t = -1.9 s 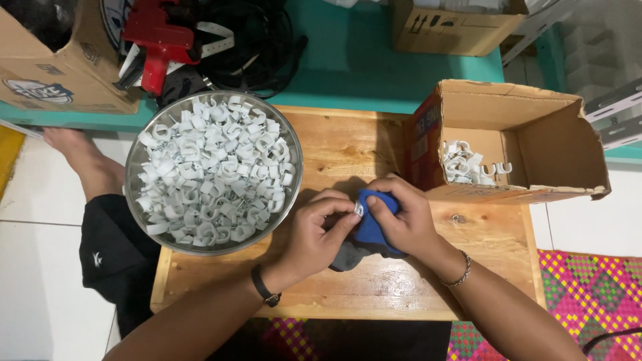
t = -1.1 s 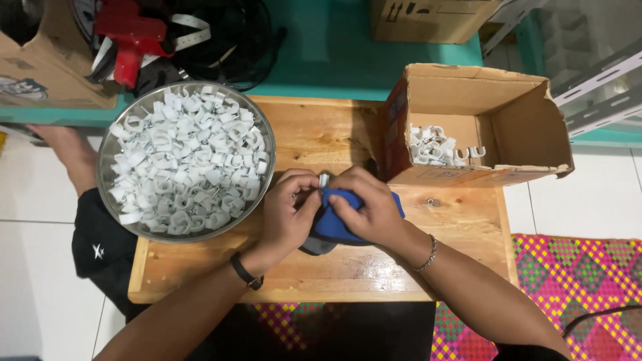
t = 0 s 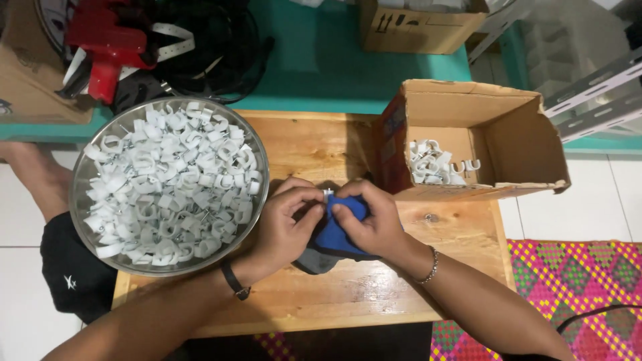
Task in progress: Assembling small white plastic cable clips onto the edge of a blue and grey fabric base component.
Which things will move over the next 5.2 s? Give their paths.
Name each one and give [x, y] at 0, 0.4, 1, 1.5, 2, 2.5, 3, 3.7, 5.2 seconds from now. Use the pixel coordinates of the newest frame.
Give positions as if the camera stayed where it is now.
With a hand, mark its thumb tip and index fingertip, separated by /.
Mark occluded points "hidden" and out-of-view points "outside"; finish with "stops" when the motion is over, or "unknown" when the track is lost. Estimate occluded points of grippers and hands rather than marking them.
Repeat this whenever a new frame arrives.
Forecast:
blue and grey cloth: [335, 234] [336, 233] [340, 239] [340, 237] [337, 238] [337, 239] [335, 249] [336, 240] [329, 252]
white plastic cable clip: [328, 194] [327, 204] [330, 208] [330, 211] [329, 208] [326, 206] [327, 204] [328, 209] [329, 209]
left hand: [322, 205]/[325, 199] [322, 209]/[325, 203] [325, 211]/[328, 209] [325, 213]/[329, 211] [324, 211]/[327, 209] [323, 212]/[324, 210] [321, 212]/[323, 209] [326, 213]/[326, 210] [322, 219]/[330, 211]
right hand: [334, 204]/[337, 196] [338, 197]/[342, 196] [341, 207]/[347, 206] [340, 201]/[344, 198] [340, 204]/[340, 199] [338, 202]/[340, 193] [334, 217]/[336, 210] [338, 204]/[339, 199] [330, 227]/[329, 222]

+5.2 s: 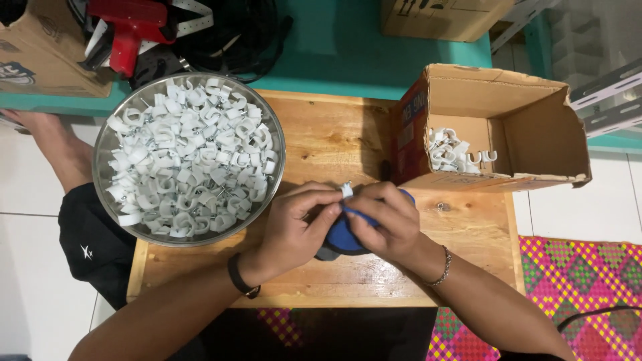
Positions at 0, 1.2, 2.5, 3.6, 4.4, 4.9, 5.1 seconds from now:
blue and grey cloth: [344, 233] [351, 229] [355, 233] [353, 241] [351, 239] [355, 233] [359, 227]
left hand: [339, 200]/[348, 192] [339, 215]/[351, 198] [333, 198]/[347, 198] [333, 196]/[343, 197] [340, 196]/[352, 197] stops
right hand: [346, 208]/[345, 203] [354, 208]/[358, 203] [360, 198]/[357, 193] [363, 211]/[362, 199] [351, 204]/[352, 198] [360, 193]/[358, 189] [369, 186]/[371, 180]

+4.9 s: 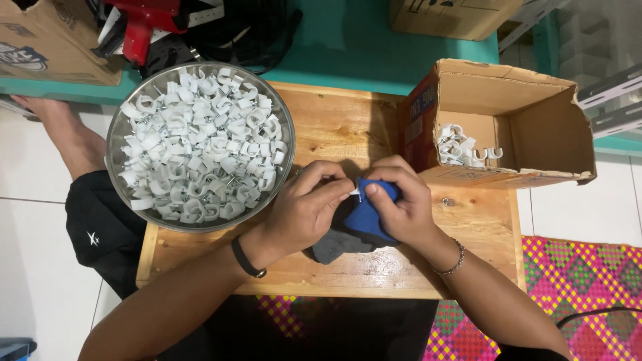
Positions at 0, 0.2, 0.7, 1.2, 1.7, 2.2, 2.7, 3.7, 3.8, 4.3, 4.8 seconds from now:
blue and grey cloth: [361, 221] [365, 215] [364, 225] [369, 226] [368, 229] [365, 228] [362, 232] [353, 237] [357, 231] [354, 235] [356, 229]
left hand: [347, 188]/[359, 186] [346, 188]/[354, 187] [346, 190]/[358, 190] [346, 195]/[361, 194] [345, 194]/[353, 192] [355, 198]/[362, 193] [350, 192]/[355, 189] [353, 187]/[354, 186] [356, 190]/[357, 188] [351, 195]/[356, 187] [355, 197]/[361, 190]
right hand: [367, 181]/[365, 178] [376, 175]/[377, 170] [366, 186]/[370, 184] [365, 188]/[370, 185] [365, 190]/[367, 185] [369, 185]/[374, 179] [364, 192]/[371, 187] [362, 201]/[365, 191] [370, 194]/[376, 187] [362, 200]/[366, 193] [368, 193]/[374, 191]

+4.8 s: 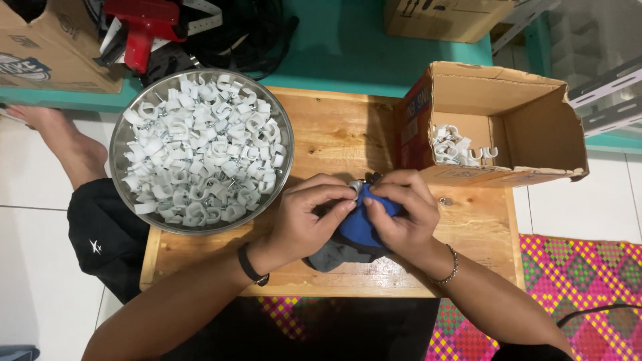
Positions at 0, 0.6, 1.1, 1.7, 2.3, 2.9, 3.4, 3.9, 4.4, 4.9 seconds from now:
left hand: [354, 198]/[360, 192] [349, 195]/[354, 187] [354, 199]/[358, 176] [353, 196]/[358, 185] [356, 193]/[364, 189] [349, 193]/[356, 188] [340, 185]/[347, 181] [346, 187]/[352, 185] stops
right hand: [367, 194]/[373, 192] [360, 197]/[360, 192] [359, 206]/[358, 200] [366, 195]/[367, 188] [363, 193]/[367, 186] [366, 185]/[369, 181] [343, 198]/[346, 194] [361, 183]/[364, 176] [356, 190]/[358, 183] [359, 197]/[360, 188]

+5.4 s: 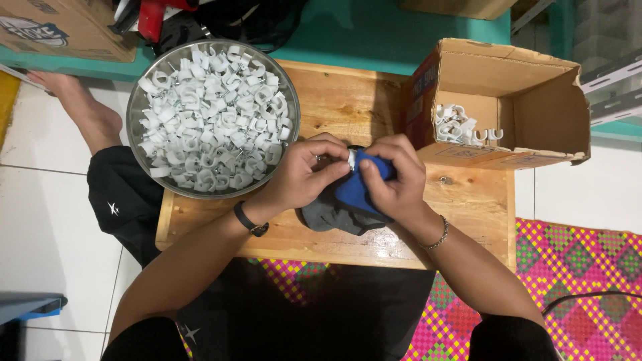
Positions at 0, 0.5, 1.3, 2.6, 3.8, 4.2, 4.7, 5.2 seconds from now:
blue and grey cloth: [351, 195] [348, 196] [344, 199] [357, 193] [499, 177] [380, 202] [285, 186] [280, 184]
white plastic cable clip: [352, 158] [351, 153] [351, 153] [354, 162] [491, 117] hidden hidden hidden
left hand: [350, 165]/[354, 158] [348, 159]/[354, 154] [347, 158]/[351, 154] [346, 166]/[358, 163] [519, 113]/[516, 119] [316, 112]/[321, 117] [232, 147]/[230, 129] [228, 130]/[233, 124]
right hand: [364, 158]/[366, 152] [356, 160]/[361, 156] [351, 165]/[359, 162] [368, 159]/[369, 152] [543, 136]/[543, 139] [389, 147]/[390, 143] [241, 141]/[241, 134] [240, 136]/[241, 129]

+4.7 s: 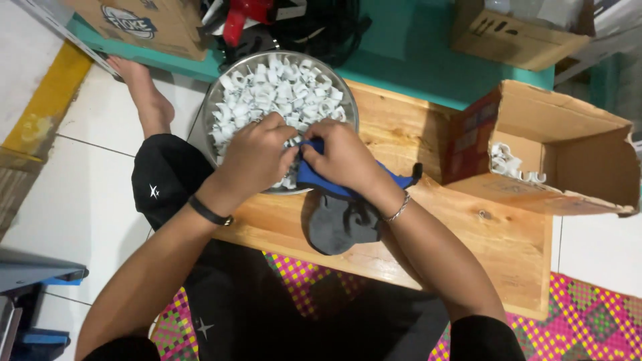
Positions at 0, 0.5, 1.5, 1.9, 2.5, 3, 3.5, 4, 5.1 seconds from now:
blue and grey cloth: [336, 196] [333, 193] [409, 206] [410, 208] [417, 207] [421, 207] [427, 211] [414, 207] [412, 205]
white plastic cable clip: [296, 140] [300, 136] [416, 165] [419, 167] [417, 179] [420, 175] [430, 166] [419, 170] [407, 172]
left hand: [292, 152]/[294, 136] [295, 136]/[300, 131] [417, 169]/[423, 157] [415, 170]/[430, 157] [413, 175]/[424, 171] [427, 184]/[425, 167] [427, 173]/[429, 164] [421, 170]/[425, 163] [405, 179]/[405, 171]
right hand: [304, 148]/[304, 141] [305, 142]/[307, 136] [413, 185]/[415, 175] [427, 184]/[424, 173] [434, 173]/[431, 167] [441, 173]/[444, 165] [453, 175]/[446, 165] [427, 179]/[432, 158] [424, 171]/[433, 164]

